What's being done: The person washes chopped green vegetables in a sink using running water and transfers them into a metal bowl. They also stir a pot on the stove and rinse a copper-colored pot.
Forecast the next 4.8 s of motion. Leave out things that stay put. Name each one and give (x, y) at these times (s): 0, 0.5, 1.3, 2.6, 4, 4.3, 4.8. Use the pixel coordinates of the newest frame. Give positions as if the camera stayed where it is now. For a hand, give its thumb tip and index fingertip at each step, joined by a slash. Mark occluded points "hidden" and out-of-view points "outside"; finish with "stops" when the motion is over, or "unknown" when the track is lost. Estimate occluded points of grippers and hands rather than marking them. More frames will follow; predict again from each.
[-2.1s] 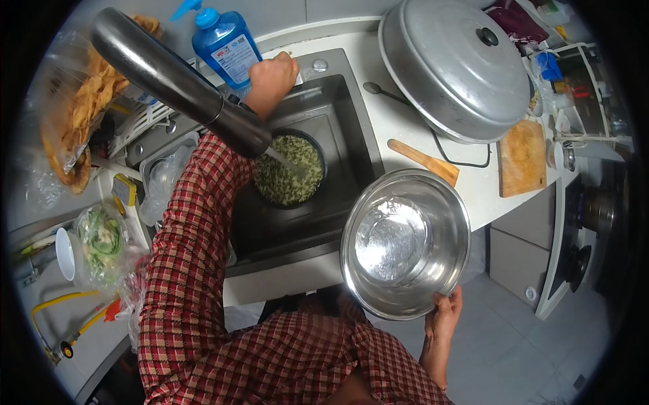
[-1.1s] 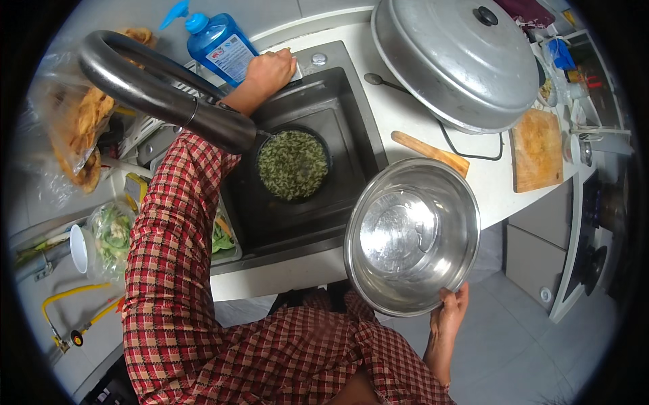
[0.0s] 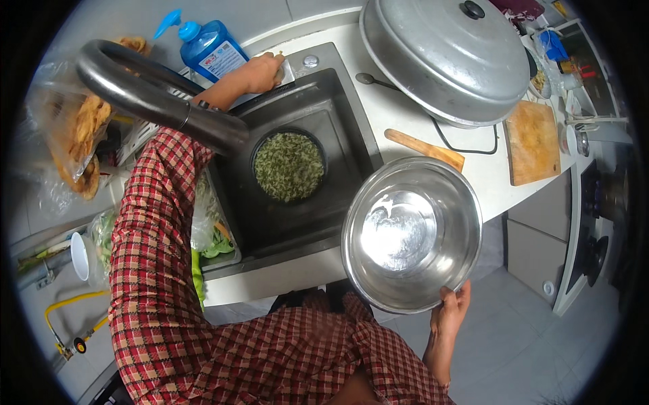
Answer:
large steel mixing bowl: (412, 235) (396, 242) (313, 238) (414, 223) (453, 211) stops
left hand: (277, 78)/(281, 61) (265, 148)/(268, 140) (242, 237)/(251, 180) (329, 212)/(332, 186) (354, 295)/(349, 296) (425, 324)/(427, 318) (451, 339)/(455, 339)
right hand: (444, 292)/(454, 273) (432, 294)/(443, 275) (353, 255)/(350, 242) (427, 259)/(434, 244) (413, 304)/(403, 313) (450, 318)/(442, 317) (457, 353)/(461, 345)

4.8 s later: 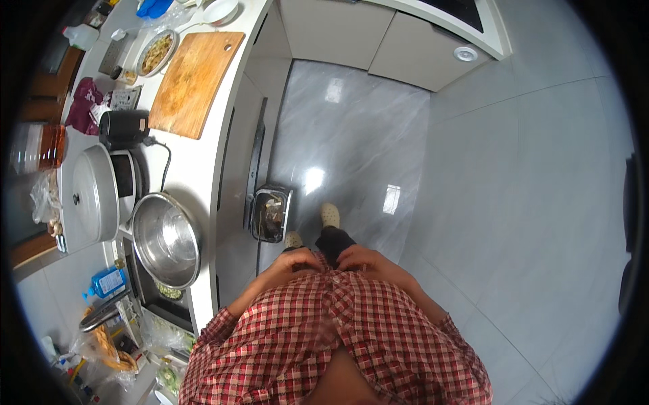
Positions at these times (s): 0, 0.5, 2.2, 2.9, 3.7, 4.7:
steel steamer tier with domed lid: outside outside outside outside outside (203, 9)
left hand: (313, 274)/(320, 269) (318, 253)/(328, 244) outside outside outside (151, 65)/(145, 76)
right hand: (349, 275)/(339, 266) (359, 255)/(346, 245) outside outside outside outside

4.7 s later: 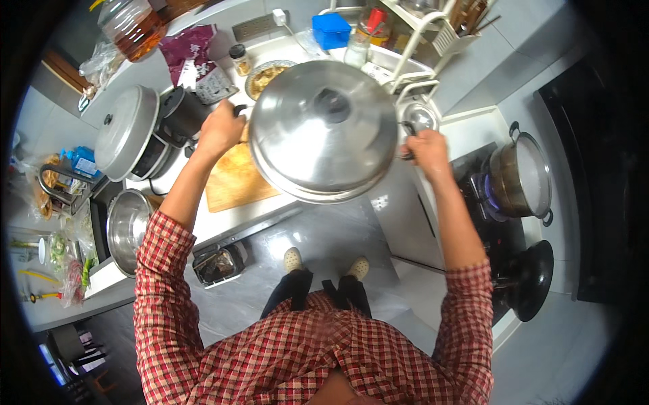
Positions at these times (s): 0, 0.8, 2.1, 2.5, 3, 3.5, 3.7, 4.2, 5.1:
steel steamer tier with domed lid: (323, 130) (242, 149) stops
steel ladle with wooden handle: hidden hidden hidden hidden hidden hidden (85, 247) (83, 242) (80, 233)
left hand: (241, 116)/(232, 113) (173, 137)/(171, 139) (210, 224)/(208, 222) (143, 258)/(140, 254) (129, 280)/(128, 279) (110, 279)/(110, 279) (94, 265)/(96, 265) (109, 248)/(110, 251) (96, 252)/(92, 255)
right hand: (409, 140)/(411, 146) (327, 133)/(332, 136) (357, 97)/(349, 98) (283, 144)/(273, 151) (195, 199)/(195, 206) (216, 204)/(213, 209) (211, 211)/(208, 214) (135, 259)/(141, 261) (129, 257)/(133, 259)

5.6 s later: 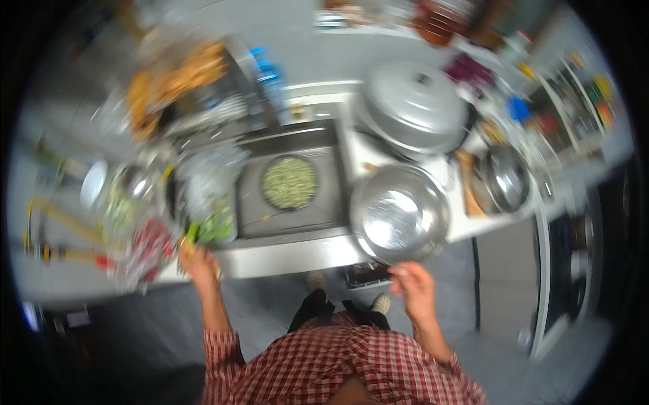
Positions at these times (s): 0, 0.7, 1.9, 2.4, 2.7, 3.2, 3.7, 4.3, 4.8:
steel ladle with wooden handle: (162, 215) (511, 260) (598, 255) (595, 254) (591, 245) (593, 243) (589, 242) (596, 241) (593, 246)
left hand: (201, 248)/(191, 243) (485, 309)/(490, 279) (500, 261)/(500, 256) (520, 266)/(516, 263) (520, 261)/(515, 257) (512, 257)/(507, 253) stops
right hand: (402, 270)/(393, 271) (489, 302)/(484, 292) (590, 287)/(593, 279) (596, 273)/(596, 267) (591, 262)/(589, 256) (592, 258)/(591, 257) (589, 253)/(587, 256) (594, 264)/(591, 263) (588, 263)/(590, 255)

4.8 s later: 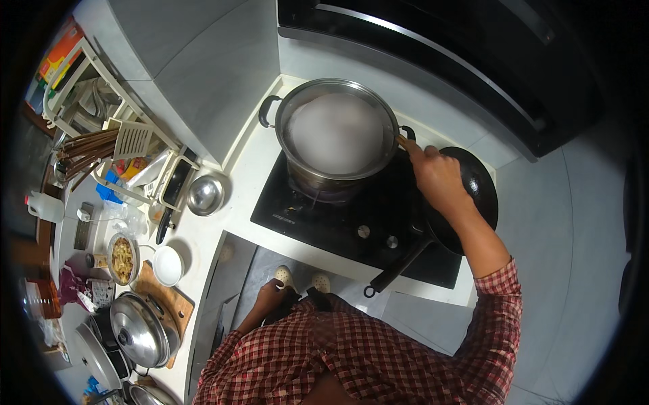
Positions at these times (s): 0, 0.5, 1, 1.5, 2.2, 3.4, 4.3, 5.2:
steel ladle with wooden handle: (393, 137) (367, 146) (372, 154) (393, 142) (358, 141) (379, 130) (370, 122) (369, 159)
right hand: (423, 163)/(414, 142) (388, 149)/(385, 150) (420, 171)/(410, 169) (431, 180)/(430, 167) (404, 156)/(396, 147) (435, 158)/(428, 143) (400, 140)/(392, 129) (401, 152)/(398, 154)

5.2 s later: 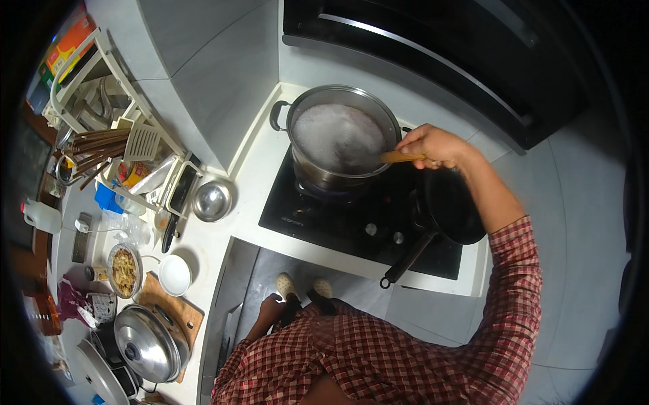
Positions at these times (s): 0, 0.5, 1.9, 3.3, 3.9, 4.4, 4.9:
steel ladle with wooden handle: (375, 158) (369, 151) (386, 163) (366, 159) (377, 136) (384, 140) (387, 146)
right hand: (404, 150)/(400, 152) (414, 163)/(404, 162) (438, 177)/(427, 161) (393, 159)/(394, 167) (421, 175)/(414, 170) (422, 190)/(424, 175) (425, 195)/(426, 180)

